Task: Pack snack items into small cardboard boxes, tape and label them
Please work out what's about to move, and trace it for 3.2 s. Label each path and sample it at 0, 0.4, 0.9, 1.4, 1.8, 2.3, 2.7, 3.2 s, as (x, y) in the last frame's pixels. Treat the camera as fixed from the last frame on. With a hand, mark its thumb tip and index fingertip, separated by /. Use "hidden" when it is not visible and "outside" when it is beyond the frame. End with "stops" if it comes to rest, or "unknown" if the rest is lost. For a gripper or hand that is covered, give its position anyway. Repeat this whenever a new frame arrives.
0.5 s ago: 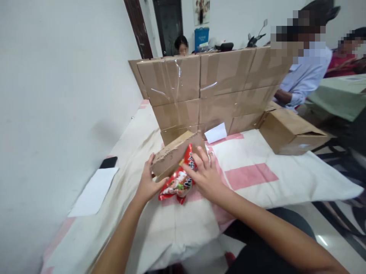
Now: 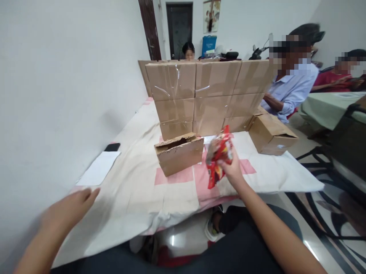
small brown cardboard box: (180, 155) (180, 155) (175, 157) (172, 167) (172, 180) (180, 169) (177, 170) (177, 173)
red snack bag: (219, 155) (243, 108) (183, 138) (178, 143) (176, 171) (176, 168) (176, 168) hidden
right hand: (217, 159)/(218, 151) (259, 110)/(231, 100) (184, 143)/(185, 130) (181, 149)/(181, 141) (176, 176)/(168, 165) (194, 161)/(197, 164) (198, 164)/(196, 159) (202, 162)/(195, 162)

